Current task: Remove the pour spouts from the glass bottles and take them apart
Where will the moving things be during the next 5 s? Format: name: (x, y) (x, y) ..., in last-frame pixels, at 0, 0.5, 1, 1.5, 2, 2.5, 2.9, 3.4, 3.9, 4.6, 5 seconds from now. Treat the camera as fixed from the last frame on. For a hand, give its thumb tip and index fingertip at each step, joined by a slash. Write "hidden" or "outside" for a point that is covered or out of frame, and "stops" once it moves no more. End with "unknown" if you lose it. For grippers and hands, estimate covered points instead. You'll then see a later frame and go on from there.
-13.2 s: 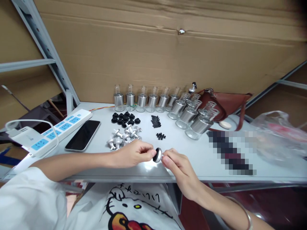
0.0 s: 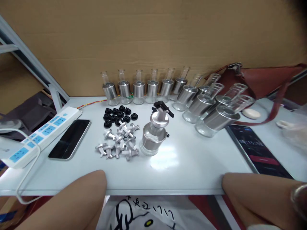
glass bottle with steel sleeve: (152, 139) (152, 139) (152, 139) (152, 139) (152, 140) (149, 145) (149, 149) (148, 152) (148, 154) (154, 165) (158, 189)
silver metal pour spout: (160, 117) (160, 117) (160, 117) (155, 116) (152, 117) (150, 121) (150, 121) (149, 120) (148, 119) (161, 122) (157, 121)
black ribbed stopper: hidden hidden hidden hidden hidden hidden hidden hidden hidden (172, 148) (162, 147)
black spout flip lid: (164, 108) (164, 108) (164, 108) (156, 106) (152, 106) (148, 110) (149, 111) (151, 110) (144, 107) (162, 105) (160, 118)

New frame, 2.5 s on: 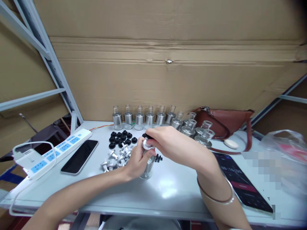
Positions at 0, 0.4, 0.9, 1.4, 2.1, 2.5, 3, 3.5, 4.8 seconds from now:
glass bottle with steel sleeve: (146, 167) (146, 170) (144, 170) (144, 170) (146, 171) (145, 171) (145, 168) (145, 165) (183, 113)
silver metal pour spout: (148, 144) (148, 145) (147, 144) (146, 143) (156, 146) (153, 145) (147, 166) hidden (154, 176)
black ribbed stopper: hidden hidden hidden hidden (153, 155) (148, 154) hidden hidden (147, 181)
black spout flip lid: (146, 135) (147, 136) (149, 136) (143, 133) (155, 133) (154, 142) (152, 156) hidden (153, 166)
left hand: (153, 147)/(150, 148) (154, 149)/(152, 151) (156, 151)/(151, 150) (152, 149)/(149, 153) (157, 167)/(150, 139) (156, 153)/(158, 128) (151, 175)/(147, 151) outside (153, 166)/(152, 165)
right hand: (152, 141)/(154, 145) (152, 142)/(157, 149) (153, 141)/(158, 148) (151, 141)/(154, 144) (154, 135)/(157, 147) (151, 134)/(150, 147) (156, 169)/(146, 155) (150, 154)/(149, 150) (182, 111)/(186, 110)

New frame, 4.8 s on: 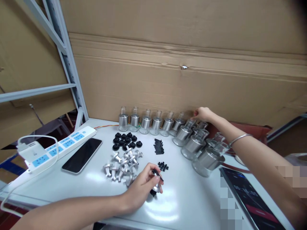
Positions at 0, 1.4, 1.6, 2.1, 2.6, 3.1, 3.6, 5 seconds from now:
silver metal pour spout: (155, 185) (154, 195) (156, 190) (154, 189) (155, 189) (154, 189) (155, 184) (155, 184)
black ribbed stopper: (153, 192) (149, 199) (150, 199) (149, 196) (149, 197) (150, 197) (150, 194) hidden
black spout flip lid: (158, 175) (161, 192) (162, 191) (161, 173) (163, 157) (161, 156) (160, 154) hidden
left hand: (161, 176)/(159, 174) (167, 187)/(161, 187) (169, 187)/(162, 187) (165, 180)/(161, 181) (163, 183)/(161, 181) (164, 183)/(161, 181) (157, 189)/(159, 173) (162, 197)/(159, 172)
right hand: (192, 119)/(196, 118) (161, 184)/(158, 187) (163, 179)/(164, 182) (161, 165)/(162, 168) (169, 156)/(169, 160) (167, 156)/(166, 160) (168, 156)/(163, 157) (157, 175)/(163, 188)

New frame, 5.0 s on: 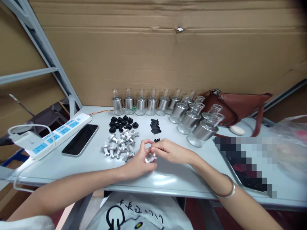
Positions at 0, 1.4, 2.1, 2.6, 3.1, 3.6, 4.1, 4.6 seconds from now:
silver metal pour spout: (150, 157) (150, 149) (151, 150) (151, 150) (150, 150) (151, 150) (153, 138) hidden
black ribbed stopper: hidden (149, 155) (150, 155) (150, 156) (149, 156) (147, 156) (146, 137) (149, 146)
left hand: (156, 167)/(154, 147) (151, 141)/(153, 149) (151, 142)/(153, 150) (152, 143)/(153, 150) (153, 143)/(153, 150) (151, 141)/(150, 150) (146, 141)/(147, 135) (152, 149)/(145, 146)
right hand: (152, 149)/(158, 159) (162, 135)/(160, 137) (166, 141)/(162, 142) (168, 146)/(159, 138) (164, 145)/(156, 138) (148, 151)/(151, 148) (152, 141)/(151, 139) (149, 151)/(145, 141)

